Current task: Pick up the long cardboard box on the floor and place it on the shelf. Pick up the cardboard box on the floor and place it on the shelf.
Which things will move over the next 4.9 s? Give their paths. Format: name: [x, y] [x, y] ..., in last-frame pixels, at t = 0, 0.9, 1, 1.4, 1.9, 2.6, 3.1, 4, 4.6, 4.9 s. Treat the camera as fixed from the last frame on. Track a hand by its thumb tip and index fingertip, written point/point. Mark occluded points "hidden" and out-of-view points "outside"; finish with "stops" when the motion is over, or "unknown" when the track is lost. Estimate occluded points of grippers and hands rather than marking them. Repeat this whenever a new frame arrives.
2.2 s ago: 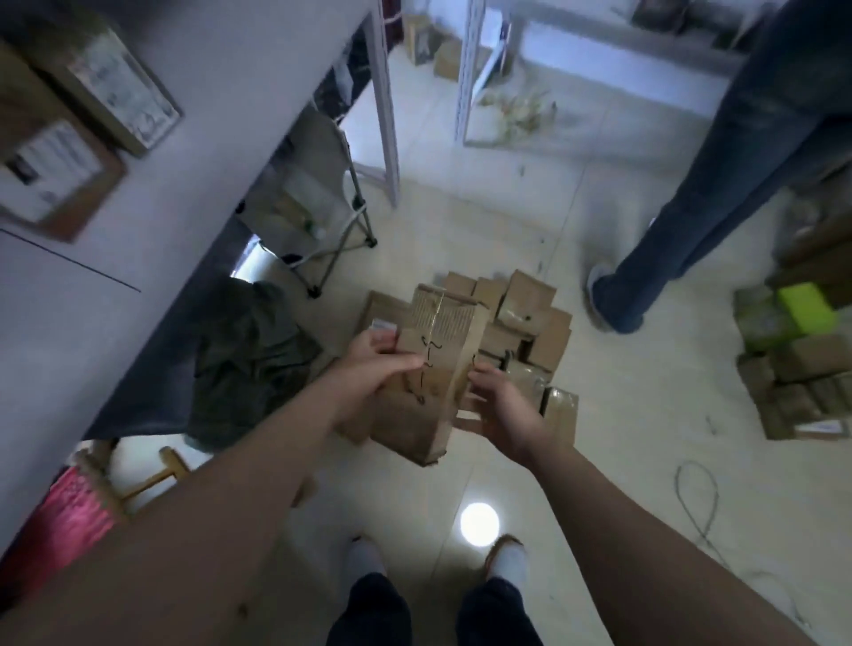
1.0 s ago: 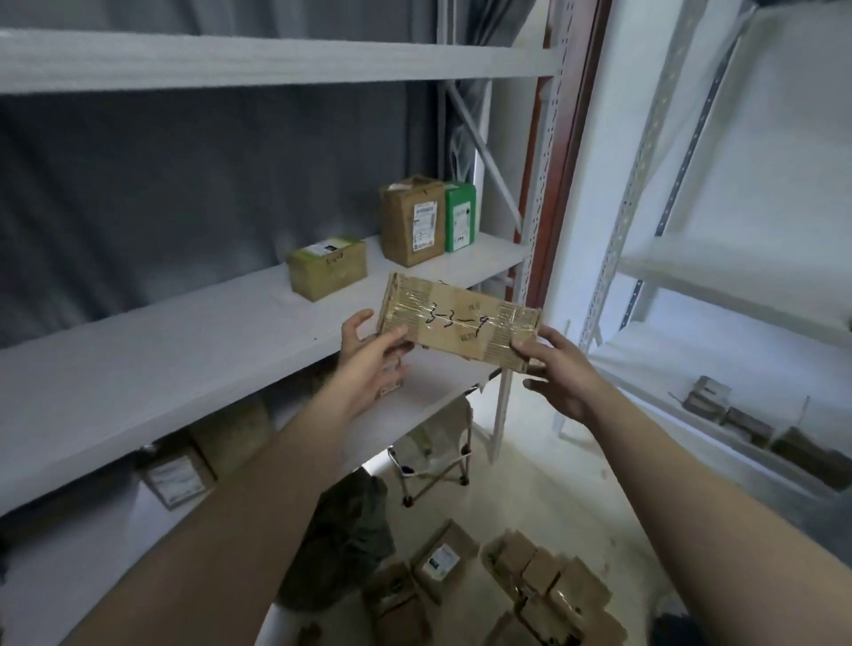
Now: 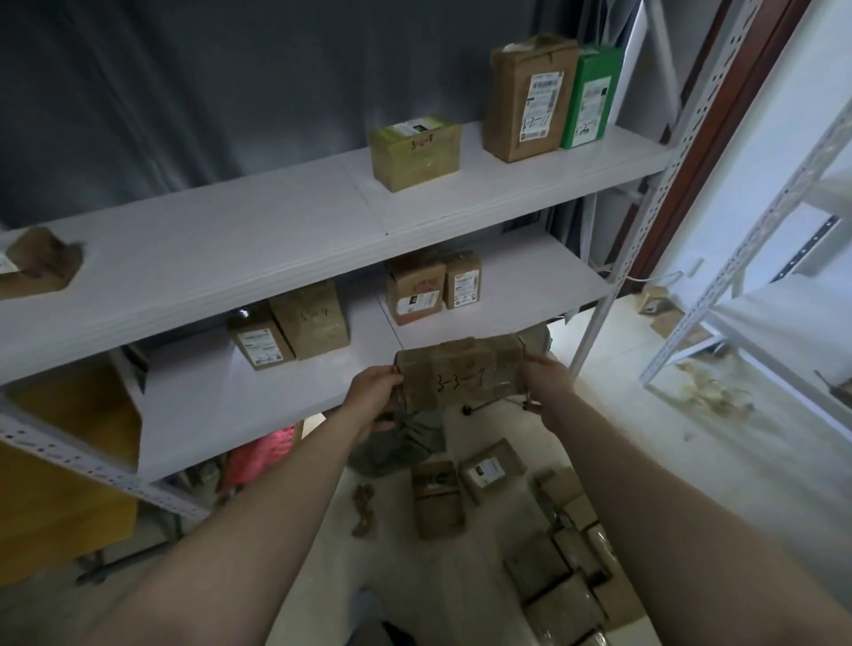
long taped cardboard box: [466, 373] [529, 300] [535, 295] [528, 289] [514, 277] [499, 273] stops
large cardboard box labeled 3-2-4: [564, 613] [564, 613] [564, 613] [564, 613] [564, 613] [564, 613] [564, 613] [573, 605] [574, 556] [576, 514]
left hand: [399, 377]/[404, 372] [489, 312]/[492, 308] [498, 308]/[500, 305] [494, 309]/[497, 302] [479, 317]/[486, 312] [503, 341]/[510, 340] [512, 482]/[518, 487] [539, 572]/[545, 575] [547, 522]/[546, 524] [566, 482]/[555, 498]
right hand: [518, 358]/[516, 353] [559, 313]/[567, 301] [563, 308]/[567, 296] [539, 296]/[554, 291] [517, 287]/[530, 287] [552, 348]/[548, 338] [547, 546]/[549, 547] [545, 587]/[579, 611] [577, 557]/[597, 579] [590, 541]/[588, 539]

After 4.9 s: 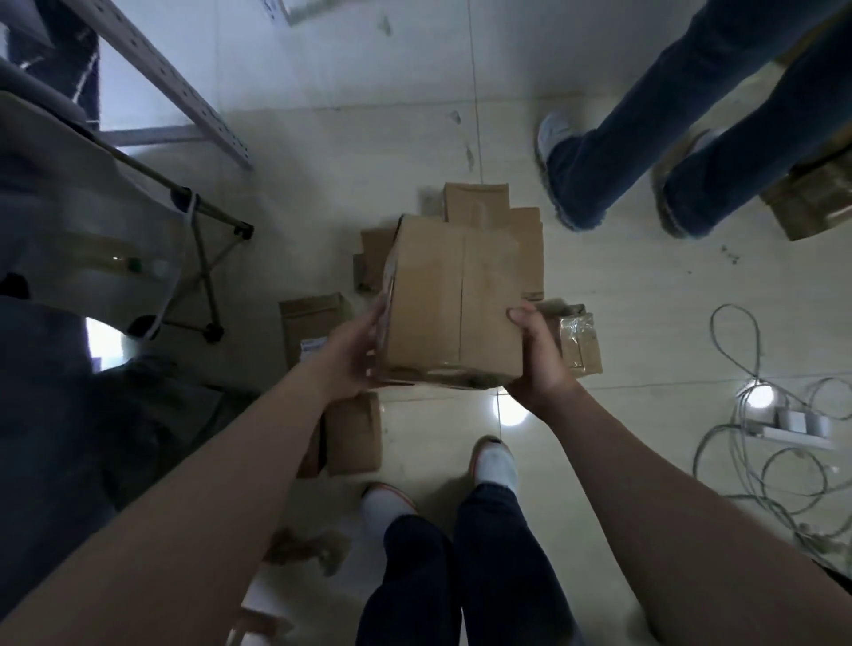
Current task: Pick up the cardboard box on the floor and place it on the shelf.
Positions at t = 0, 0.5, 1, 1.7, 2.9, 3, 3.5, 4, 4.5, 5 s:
large cardboard box labeled 3-2-4: [450, 304] [300, 291] hidden hidden hidden hidden hidden hidden hidden hidden
left hand: [395, 295]/[411, 325] [248, 296]/[255, 301] unknown
right hand: [504, 313]/[492, 305] [423, 289]/[414, 265] unknown

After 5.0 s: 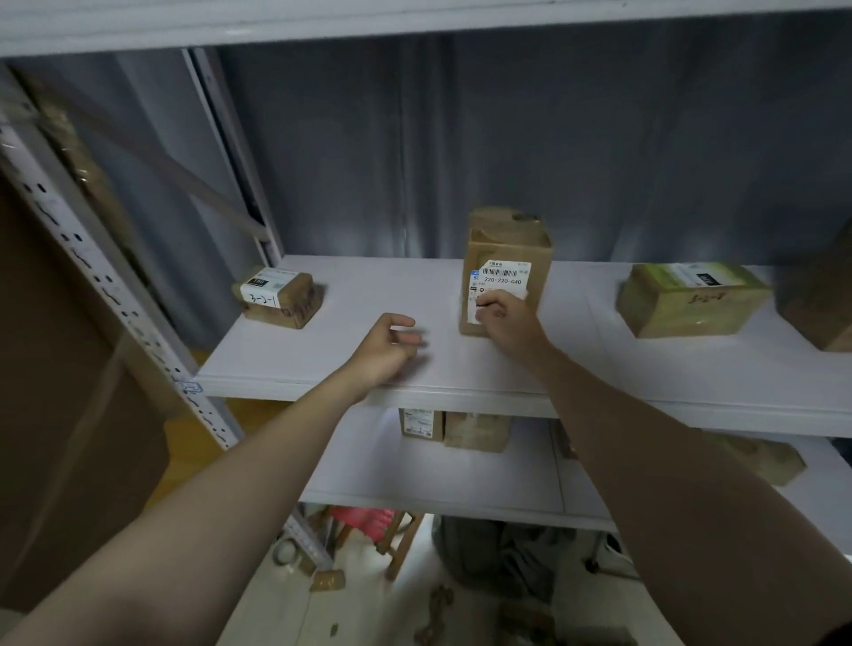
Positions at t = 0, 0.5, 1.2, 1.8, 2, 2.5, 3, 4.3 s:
left hand: [409, 348]/[411, 326] [484, 405]/[503, 399] outside outside outside outside outside outside
right hand: [487, 315]/[478, 309] [608, 412]/[594, 403] outside outside outside outside outside outside

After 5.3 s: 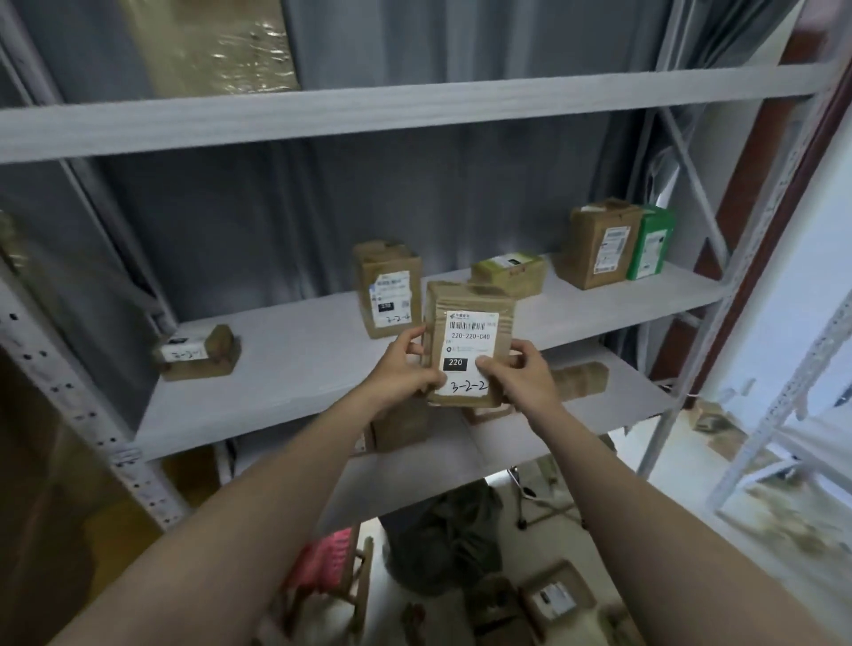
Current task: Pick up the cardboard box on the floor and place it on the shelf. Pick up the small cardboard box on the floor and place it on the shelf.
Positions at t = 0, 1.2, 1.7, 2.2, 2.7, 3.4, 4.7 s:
cardboard box labeled 3-2-2: [469, 344] [315, 321] [313, 297] [311, 305] stops
left hand: [443, 380]/[429, 327] [273, 350]/[266, 327] [263, 344]/[261, 326] [318, 346]/[328, 340] [501, 509]/[515, 509] outside outside
right hand: [478, 362]/[498, 349] [296, 356]/[286, 352] [307, 334]/[297, 334] [370, 342]/[354, 342] [603, 582]/[587, 570] outside outside

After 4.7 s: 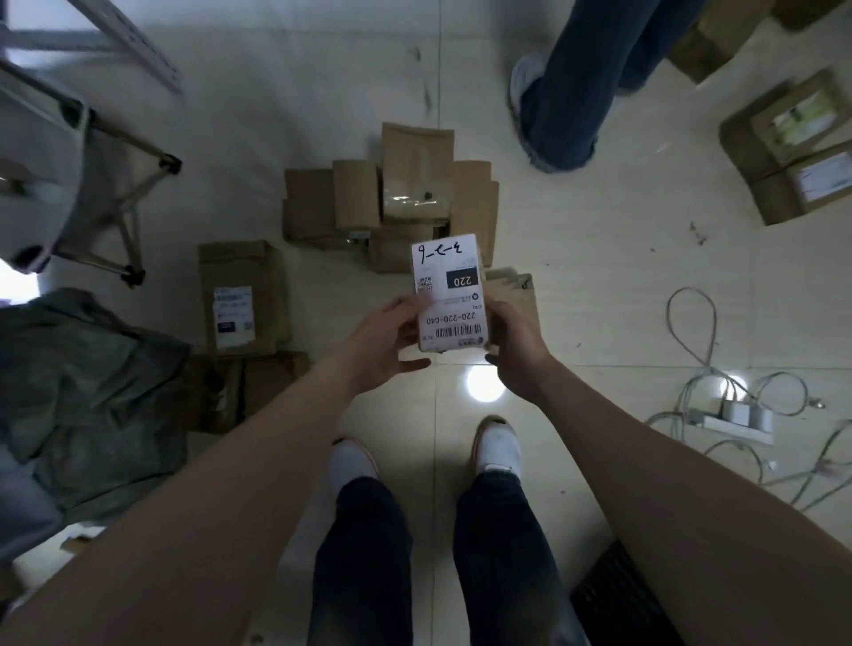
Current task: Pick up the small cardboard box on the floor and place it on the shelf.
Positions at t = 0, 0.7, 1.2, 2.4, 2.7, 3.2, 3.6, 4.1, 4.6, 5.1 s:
small cardboard box labeled 3-2-6: [449, 293] outside hidden hidden hidden hidden hidden hidden hidden hidden

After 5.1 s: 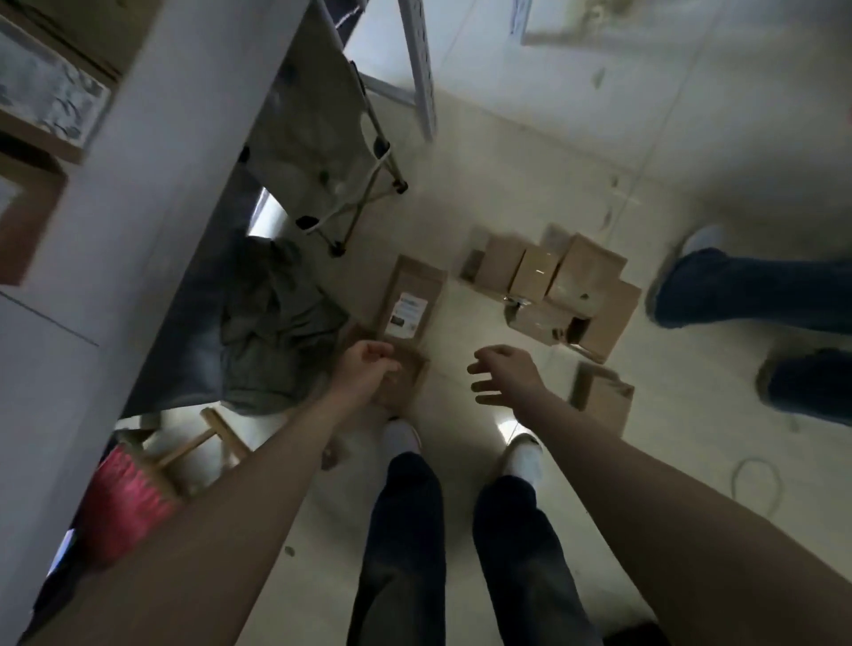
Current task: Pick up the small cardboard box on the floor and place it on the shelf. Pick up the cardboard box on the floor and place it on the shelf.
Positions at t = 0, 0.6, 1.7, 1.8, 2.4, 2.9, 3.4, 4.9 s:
cardboard box marked 3-2-7: [409, 304] [412, 304] [524, 205] [529, 188] hidden hidden hidden hidden
left hand: [392, 369]/[393, 356] [396, 325]/[385, 309] [487, 213]/[477, 196] [487, 194]/[477, 167] unknown
right hand: [480, 355]/[474, 359] [418, 322]/[433, 314] [556, 242]/[553, 233] [577, 208]/[600, 181] unknown

